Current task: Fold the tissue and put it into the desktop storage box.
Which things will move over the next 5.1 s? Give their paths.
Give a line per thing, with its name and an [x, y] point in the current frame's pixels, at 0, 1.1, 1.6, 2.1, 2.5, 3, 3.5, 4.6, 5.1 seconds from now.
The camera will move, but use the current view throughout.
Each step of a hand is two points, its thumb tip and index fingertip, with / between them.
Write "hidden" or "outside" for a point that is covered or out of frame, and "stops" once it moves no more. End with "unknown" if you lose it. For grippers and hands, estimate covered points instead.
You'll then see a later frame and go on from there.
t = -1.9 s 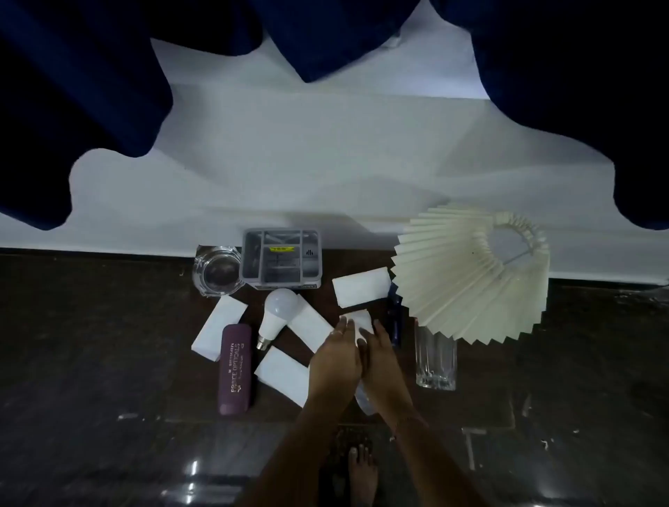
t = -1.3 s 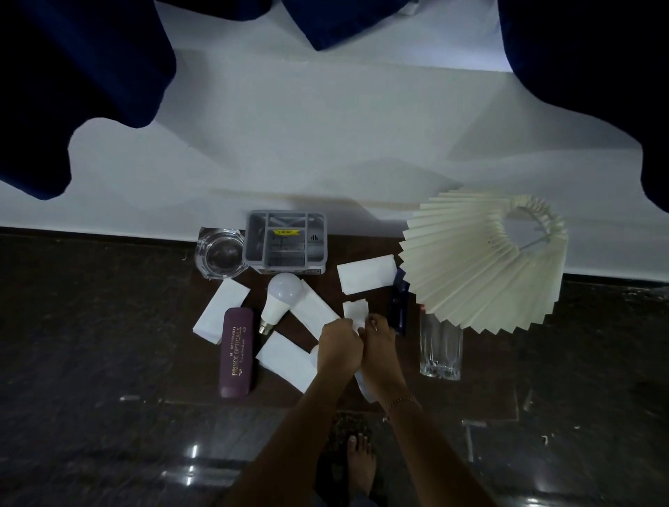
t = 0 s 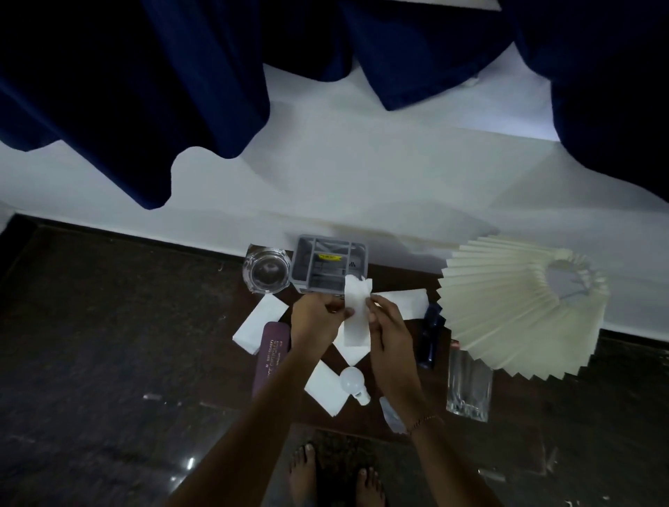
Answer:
white folded tissue: [356, 310] [333, 226] [329, 236] stops
white folded tissue: [258, 322] [258, 322] [258, 322] [258, 322] [258, 322] [258, 322] [253, 322] [255, 323] [247, 300]
left hand: [351, 305]/[343, 299] [318, 224]/[316, 221] [314, 239]/[315, 237] [318, 234]/[319, 223] [310, 233]/[308, 219] [249, 289]/[250, 284] [239, 319]/[231, 309] [246, 317]/[243, 306] [233, 297]/[231, 292]
right hand: [373, 314]/[366, 298] [351, 222]/[343, 215] [343, 239]/[340, 232] [337, 235]/[342, 240] [345, 238]/[349, 227] [284, 259]/[282, 253] [271, 304]/[267, 297] [266, 302]/[260, 302] [253, 292]/[251, 278]

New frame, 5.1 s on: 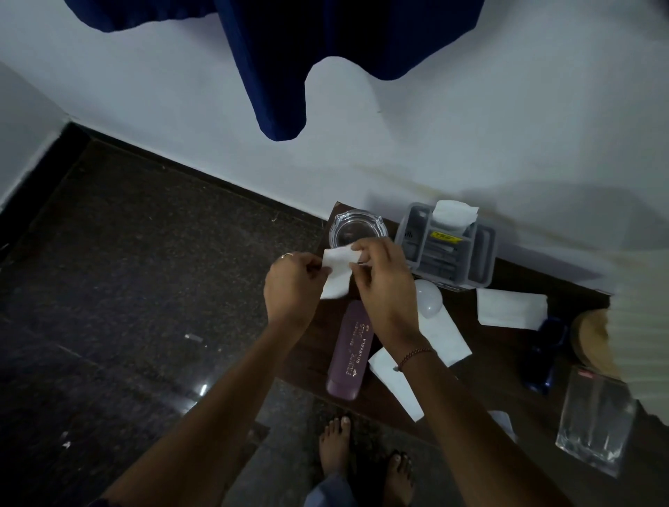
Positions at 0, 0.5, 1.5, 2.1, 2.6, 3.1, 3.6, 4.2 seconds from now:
white folded tissue: [339, 271] [391, 233] [432, 218] [413, 235] stops
left hand: [326, 266]/[321, 259] [382, 252]/[375, 248] [417, 191]/[435, 221] [389, 208]/[405, 222] [477, 315]/[500, 317] [484, 309]/[496, 315] [487, 304]/[488, 308] [484, 305]/[484, 308]
right hand: [355, 265]/[356, 248] [418, 239]/[380, 254] [479, 212]/[422, 211] [475, 228]/[433, 224] [554, 323]/[524, 310] [498, 328]/[496, 302] [493, 318]/[488, 310] [505, 311]/[504, 303]

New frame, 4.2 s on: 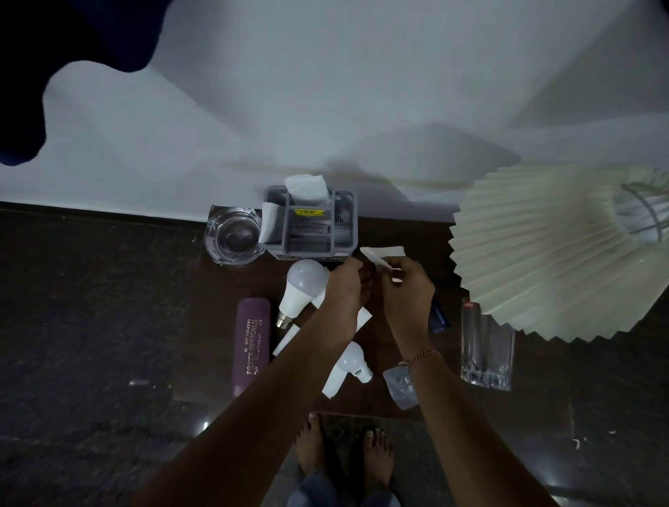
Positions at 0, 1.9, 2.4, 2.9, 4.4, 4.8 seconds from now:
white folded tissue: [383, 257] [348, 204] [339, 199] [347, 194] [340, 212] [340, 212]
white folded tissue: [362, 317] [362, 317] [362, 317] [362, 317] [337, 309] [337, 304]
right hand: [383, 267]/[383, 260] [391, 172]/[326, 199] [392, 148]/[325, 184] [372, 144]/[301, 196] [359, 305]/[366, 291] [357, 307]/[365, 302]

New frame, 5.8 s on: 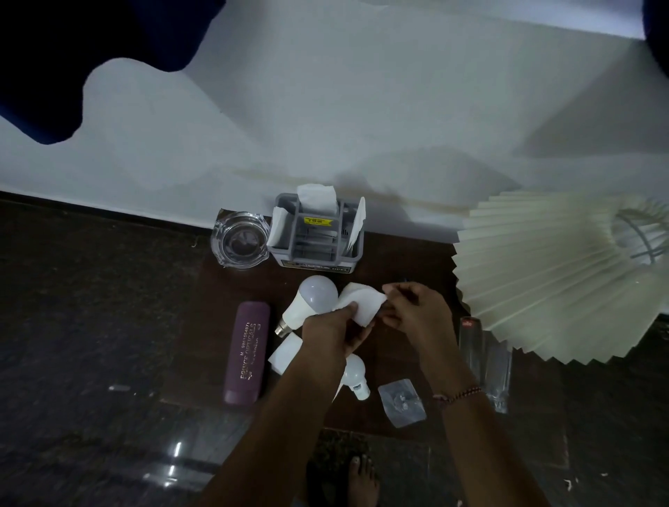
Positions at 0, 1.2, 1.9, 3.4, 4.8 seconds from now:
white folded tissue: [362, 303] [327, 210] [321, 226] stops
white folded tissue: [285, 354] [285, 354] [285, 354] [299, 379] [304, 243]
left hand: [364, 307]/[357, 310] [311, 213]/[308, 195] [304, 214]/[305, 208] [279, 359]/[285, 359] [289, 232]/[284, 226]
right hand: [386, 291]/[384, 284] [330, 210]/[334, 199] [332, 228]/[329, 209] [320, 371]/[320, 373] [321, 246]/[323, 229]

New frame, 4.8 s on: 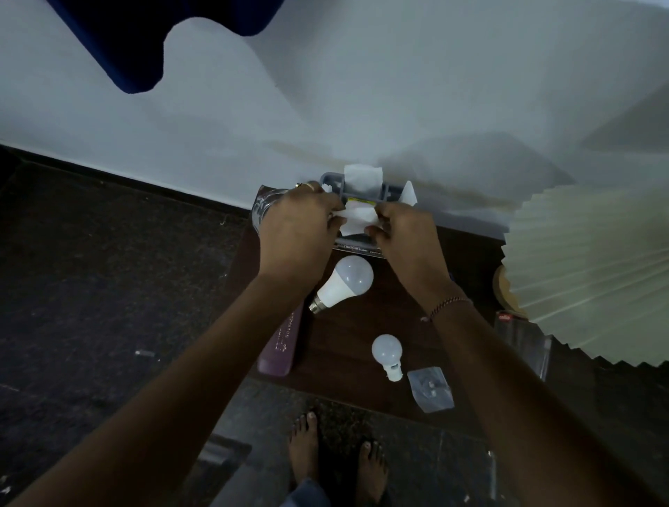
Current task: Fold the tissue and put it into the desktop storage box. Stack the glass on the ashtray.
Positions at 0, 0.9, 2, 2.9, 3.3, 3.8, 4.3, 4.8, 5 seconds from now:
white folded tissue: [356, 220] [353, 230] [357, 236] [350, 235] stops
clear drinking glass: [525, 345] [525, 345] [525, 345] [525, 345] [525, 345] [527, 367] [532, 372] [502, 384] [456, 368]
left hand: [342, 208]/[336, 202] [328, 223]/[329, 224] [344, 235]/[341, 222] [472, 354]/[474, 352] [505, 355]/[507, 351] [514, 348]/[499, 344] [512, 348]/[511, 366] [503, 372]/[504, 390] [477, 366]/[460, 366]
right hand: [368, 226]/[369, 210] [368, 225]/[370, 218] [385, 241]/[385, 221] [508, 369]/[501, 357] [560, 379]/[555, 365] [557, 373]/[561, 364] [553, 371]/[548, 366] [515, 386]/[518, 379] [466, 369]/[467, 359]

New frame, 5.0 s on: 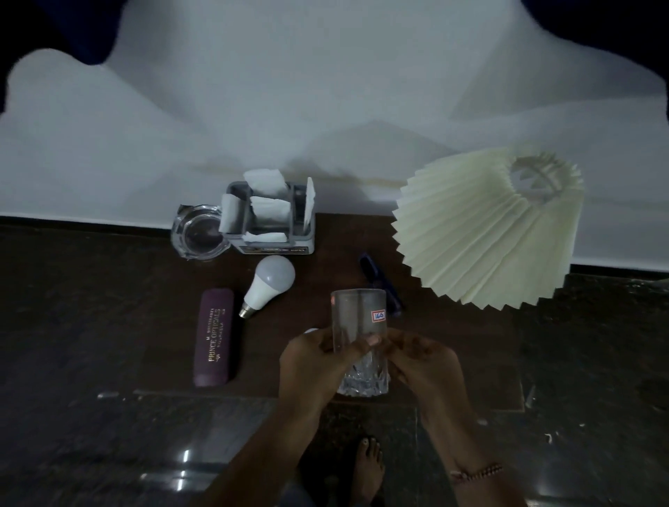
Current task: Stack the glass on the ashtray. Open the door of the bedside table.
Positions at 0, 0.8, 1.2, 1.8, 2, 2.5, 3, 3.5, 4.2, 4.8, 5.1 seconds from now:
clear drinking glass: [361, 342] [211, 225] [166, 192] [180, 194] [192, 204] [202, 216] stops
dark wooden cabinet door: hidden hidden hidden hidden hidden hidden hidden hidden [240, 445] [251, 414] [251, 419]
dark wooden cabinet door: hidden hidden hidden hidden hidden hidden hidden hidden [429, 485] [408, 430] [408, 437]
left hand: [376, 336]/[366, 339] [213, 244]/[185, 218] [78, 194]/[125, 207] [93, 185]/[128, 205] [113, 195]/[150, 213] [132, 211]/[153, 220] [128, 213]/[138, 230] [136, 244]/[139, 266] [284, 442]/[300, 447] [319, 393]/[317, 392] [319, 413]/[305, 405]
right hand: [373, 341]/[376, 332] [173, 200]/[220, 243] [135, 135]/[151, 177] [164, 152]/[161, 173] [167, 159]/[169, 181] [177, 180]/[195, 194] [181, 176]/[182, 192] [214, 190]/[215, 162] [373, 433]/[346, 407] [351, 398]/[350, 396] [356, 406]/[358, 406]

